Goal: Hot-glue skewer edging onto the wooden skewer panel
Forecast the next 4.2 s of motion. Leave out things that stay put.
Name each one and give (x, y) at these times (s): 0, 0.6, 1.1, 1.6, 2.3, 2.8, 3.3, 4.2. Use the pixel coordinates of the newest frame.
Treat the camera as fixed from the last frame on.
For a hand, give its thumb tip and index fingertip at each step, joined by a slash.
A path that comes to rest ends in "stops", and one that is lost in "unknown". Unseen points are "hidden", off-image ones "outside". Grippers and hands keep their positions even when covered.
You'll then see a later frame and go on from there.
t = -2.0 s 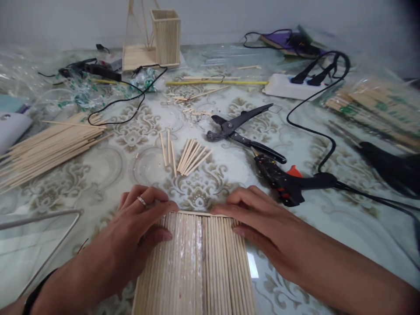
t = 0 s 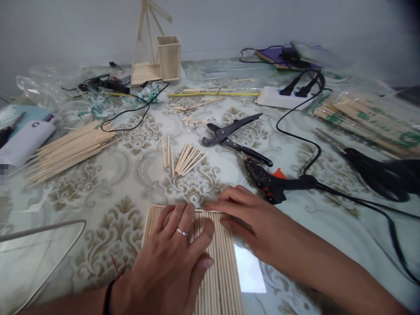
black hot glue gun with orange trigger: (273, 183) (273, 183) (273, 183) (273, 183) (297, 181) (265, 209) (265, 209) (271, 209)
left hand: (204, 254)/(213, 224) (204, 251)/(206, 216) (203, 249)/(208, 223) (204, 251)/(212, 228) (202, 245)/(209, 225) (208, 243)/(209, 234) (209, 243)/(208, 234) (205, 243)/(208, 226)
right hand: (224, 216)/(204, 216) (224, 218)/(222, 218) (223, 218)/(224, 222) (291, 183)/(277, 169) (272, 194)/(273, 190) (241, 227)/(267, 226) (237, 225)/(261, 224) (249, 224)/(272, 223)

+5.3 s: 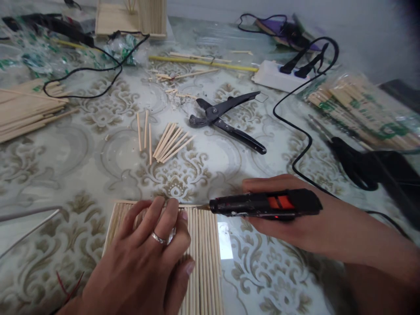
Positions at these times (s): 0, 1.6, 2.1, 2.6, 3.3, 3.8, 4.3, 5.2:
black hot glue gun with orange trigger: (267, 205) (275, 205) (281, 204) (296, 191) (258, 217) stops
right hand: (242, 216)/(243, 210) (247, 218)/(245, 206) (258, 219)/(250, 207) (267, 212)/(276, 209) (236, 84)/(235, 79) (219, 67)/(223, 57) unknown

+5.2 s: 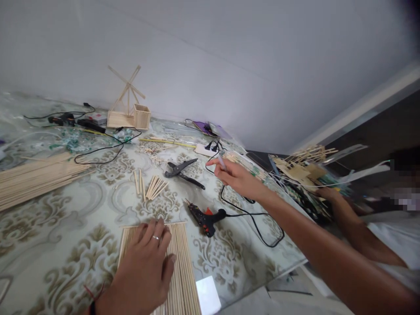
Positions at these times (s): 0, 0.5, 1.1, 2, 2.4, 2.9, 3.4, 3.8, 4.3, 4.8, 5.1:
long translucent glue stick: (221, 163) (218, 169) (210, 175) (193, 197) (202, 197) (206, 196) (210, 199) (209, 199) (214, 202) (208, 201) (210, 204)
right hand: (213, 167)/(207, 168) (213, 168)/(214, 180) (208, 176)/(209, 182) (190, 198)/(187, 208) (199, 197)/(196, 209) (205, 195)/(212, 210) (204, 199)/(213, 210) (204, 199)/(214, 210) (209, 196)/(215, 208) (206, 193)/(212, 205) (205, 196)/(214, 203)

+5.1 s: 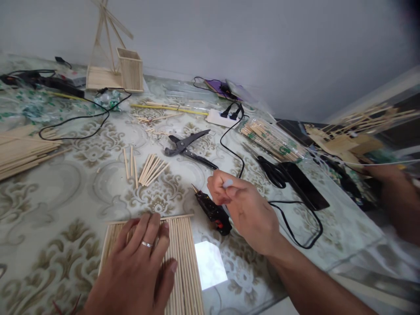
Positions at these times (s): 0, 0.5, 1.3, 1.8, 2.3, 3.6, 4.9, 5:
long translucent glue stick: (226, 199) (226, 201) (226, 204) (225, 203) (222, 208) (226, 217) (229, 222) (232, 223)
right hand: (219, 186)/(233, 200) (220, 188)/(232, 199) (219, 184)/(227, 198) (224, 184)/(231, 197) (217, 178)/(221, 195) (217, 185)/(219, 197) (216, 183)/(219, 200) (220, 183)/(229, 200)

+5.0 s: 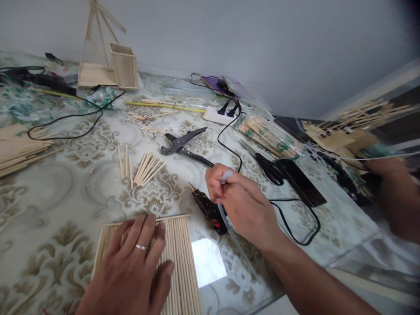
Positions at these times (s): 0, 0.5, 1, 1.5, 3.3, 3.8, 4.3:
long translucent glue stick: (228, 223) (226, 222) (228, 222) (227, 228) hidden hidden (290, 234)
right hand: (216, 182)/(225, 200) (211, 178)/(210, 196) (212, 179)/(216, 196) (201, 178)/(200, 190) unknown

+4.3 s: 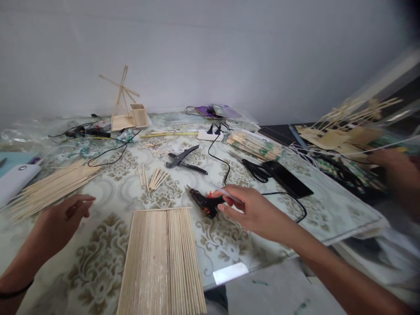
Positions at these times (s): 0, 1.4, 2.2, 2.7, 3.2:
black hot glue gun with orange trigger: (206, 203) (217, 195) (219, 194) (224, 191) (227, 187)
long translucent glue stick: (246, 205) (274, 217) (359, 214) (359, 107) (325, 141)
right hand: (216, 206)/(211, 203) (245, 209)/(244, 211) (256, 196)/(258, 205) (239, 168)/(241, 172) (220, 203)/(223, 198)

